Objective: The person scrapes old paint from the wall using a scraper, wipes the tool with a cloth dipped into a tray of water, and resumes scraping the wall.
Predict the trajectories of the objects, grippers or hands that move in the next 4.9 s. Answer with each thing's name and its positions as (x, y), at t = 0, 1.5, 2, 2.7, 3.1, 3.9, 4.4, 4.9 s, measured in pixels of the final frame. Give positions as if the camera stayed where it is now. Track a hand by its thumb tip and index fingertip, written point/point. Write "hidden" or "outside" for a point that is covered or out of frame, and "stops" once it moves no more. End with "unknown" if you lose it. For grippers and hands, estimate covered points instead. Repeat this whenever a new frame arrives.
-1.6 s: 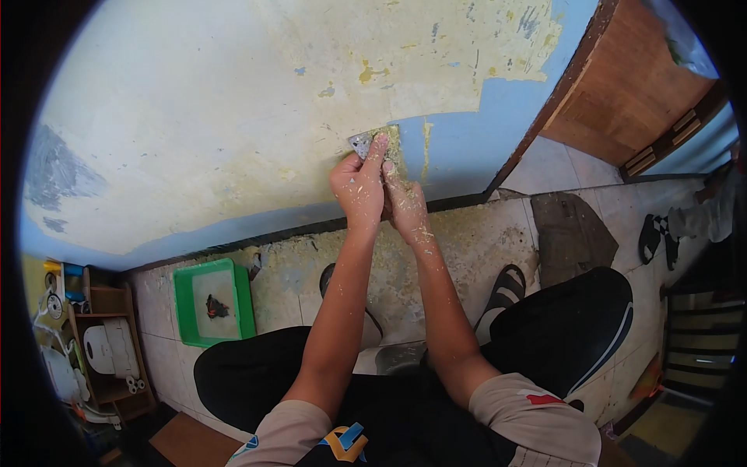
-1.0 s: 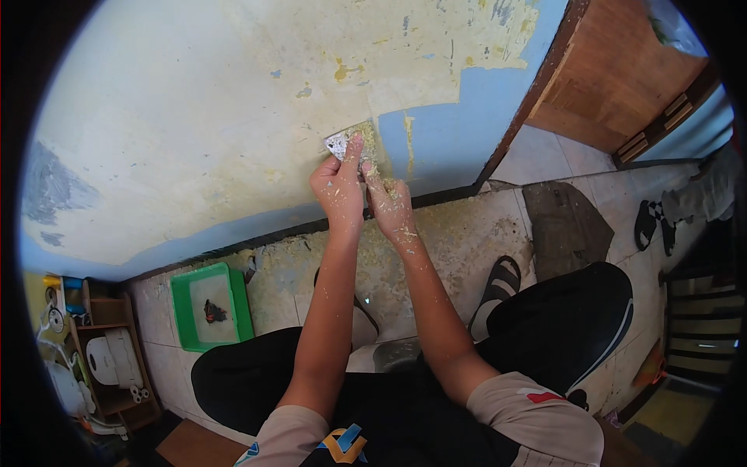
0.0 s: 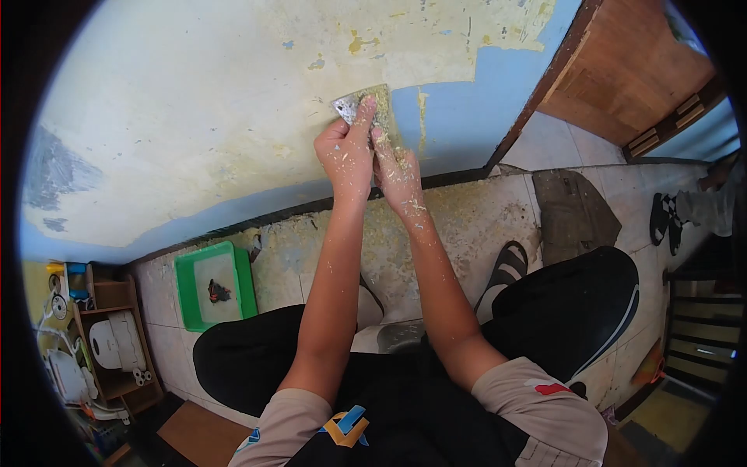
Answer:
metal paint scraper with wooden handle: (372, 120) (375, 139) (379, 146) (399, 173) (405, 177) (405, 162) (402, 179) (401, 166)
left hand: (367, 101)/(372, 126) (371, 121)/(378, 137) (374, 129)/(379, 145) (399, 167)/(398, 183) (405, 170)/(405, 189) (406, 147)/(405, 159) (399, 170)/(403, 186) (399, 159)/(405, 167)
right hand: (375, 133)/(370, 163) (376, 147)/(373, 169) (379, 156)/(378, 179) (400, 186)/(399, 210) (407, 188)/(406, 211) (406, 169)/(400, 188) (403, 188)/(403, 210) (406, 172)/(406, 187)

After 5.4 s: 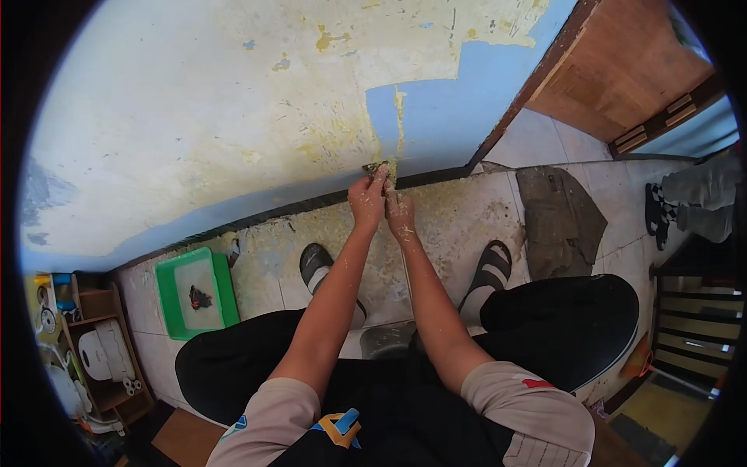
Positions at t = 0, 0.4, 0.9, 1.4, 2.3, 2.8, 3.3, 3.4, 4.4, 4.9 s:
metal paint scraper with wooden handle: (385, 179) (392, 178) (394, 165) (392, 176) (402, 170) (400, 172) (402, 166) (401, 173) (403, 158) (403, 147)
left hand: (384, 168)/(386, 184) (391, 170)/(389, 187) (393, 156)/(390, 173) (387, 170)/(393, 185) (392, 163)/(403, 175) (390, 164)/(401, 177) (391, 158)/(402, 171) (391, 163)/(400, 178) (391, 147)/(402, 161) (390, 138)/(403, 154)
right hand: (385, 184)/(385, 208) (392, 186)/(388, 209) (398, 168)/(387, 186) (394, 185)/(389, 206) (405, 178)/(397, 201) (405, 179)/(400, 199) (405, 174)/(394, 189) (401, 182)/(395, 197) (403, 165)/(393, 180) (406, 158)/(401, 180)

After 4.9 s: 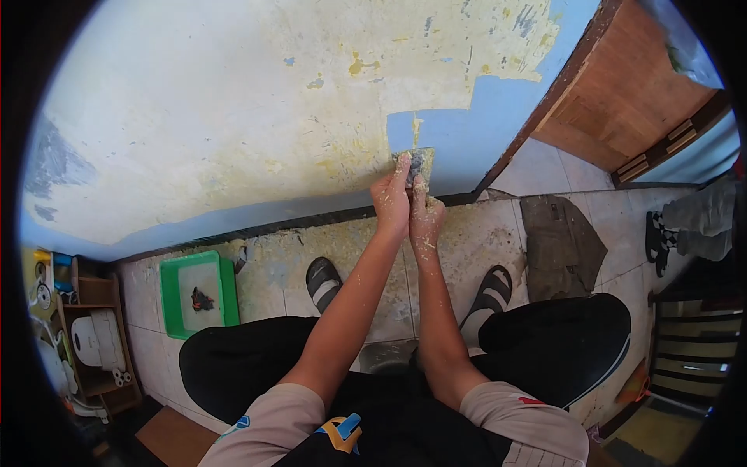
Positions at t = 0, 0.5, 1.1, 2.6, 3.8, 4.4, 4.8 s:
metal paint scraper with wooden handle: (416, 170) (413, 126) (292, 202) (406, 232) (400, 207) (399, 202) (380, 219)
left hand: (405, 160)/(415, 177) (401, 109)/(408, 136) (267, 216)/(278, 219) (336, 252)/(325, 236) (365, 240)/(354, 231) (401, 193)/(401, 200) (354, 251)/(342, 246)
right hand: (418, 181)/(411, 201) (417, 137)/(408, 174) (301, 211)/(341, 209) (421, 227)/(428, 212) (402, 213)/(400, 235) (402, 208)/(398, 230) (384, 225)/(384, 245)

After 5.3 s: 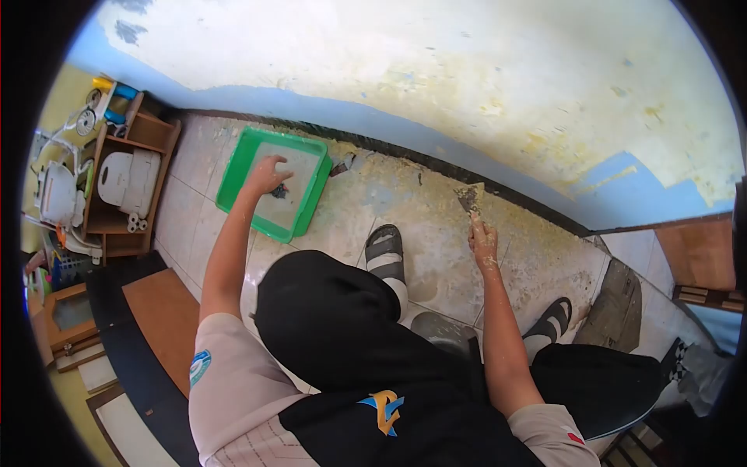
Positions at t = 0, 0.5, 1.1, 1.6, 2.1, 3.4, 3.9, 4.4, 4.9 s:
metal paint scraper with wooden handle: (473, 207) (470, 215) (467, 219) (474, 218) (471, 215) (438, 192) (423, 196) (428, 197) (429, 208)
dark wet cloth with orange patches: (279, 189) (279, 184) (290, 185) (290, 197) (263, 179) (425, 185) (405, 169) stops
left hand: (294, 174)/(286, 161) (291, 192)/(279, 176) (300, 194)/(292, 180) (285, 182)/(282, 188) (247, 166)/(255, 168) (434, 180)/(429, 175) (394, 154)/(404, 152) (390, 159)/(408, 155) (383, 157)/(408, 155)
right hand: (474, 215)/(472, 235) (472, 223)/(471, 241) (470, 228)/(469, 246) (475, 226)/(474, 245) (474, 223)/(472, 242) (442, 225)/(450, 210) (437, 239)/(442, 216) (440, 205)/(425, 221) (444, 211)/(438, 233)

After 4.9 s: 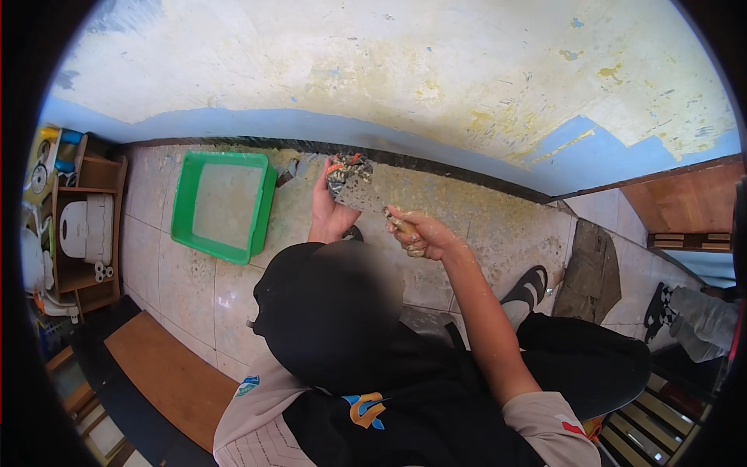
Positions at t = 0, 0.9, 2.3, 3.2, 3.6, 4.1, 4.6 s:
metal paint scraper with wooden handle: (378, 205) (428, 178) (500, 184) (503, 178) (505, 177) (520, 167) (511, 174)
dark wet cloth with orange patches: (347, 174) (234, 224) (238, 231) stops
left hand: (324, 160)/(348, 153) (231, 207)/(228, 211) (507, 169)/(502, 179) (506, 162)/(506, 172) (512, 161)/(510, 172) (524, 154)/(518, 169) (518, 158)/(514, 173)
right hand: (395, 205)/(392, 229) (434, 195)/(428, 208) (497, 190)/(487, 208) (504, 184)/(493, 200) (501, 182)/(489, 195) (519, 173)/(501, 188) (507, 181)/(491, 189)

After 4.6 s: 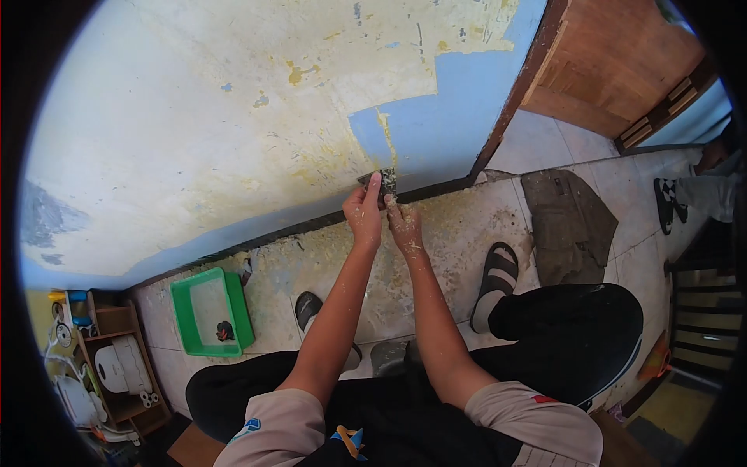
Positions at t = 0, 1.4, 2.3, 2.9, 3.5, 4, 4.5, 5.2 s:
left hand: (374, 175)/(381, 190) (365, 176)/(372, 185) (368, 183)/(375, 194) (371, 184)/(375, 199) (368, 191)/(372, 205) (365, 188)/(368, 203) (361, 178)/(368, 194) (366, 178)/(370, 191)
right hand: (387, 198)/(384, 212) (375, 196)/(380, 216) (372, 208)/(377, 230) (381, 202)/(383, 228) (378, 208)/(384, 231) (374, 206)/(381, 231) (372, 195)/(377, 220) (375, 196)/(376, 220)

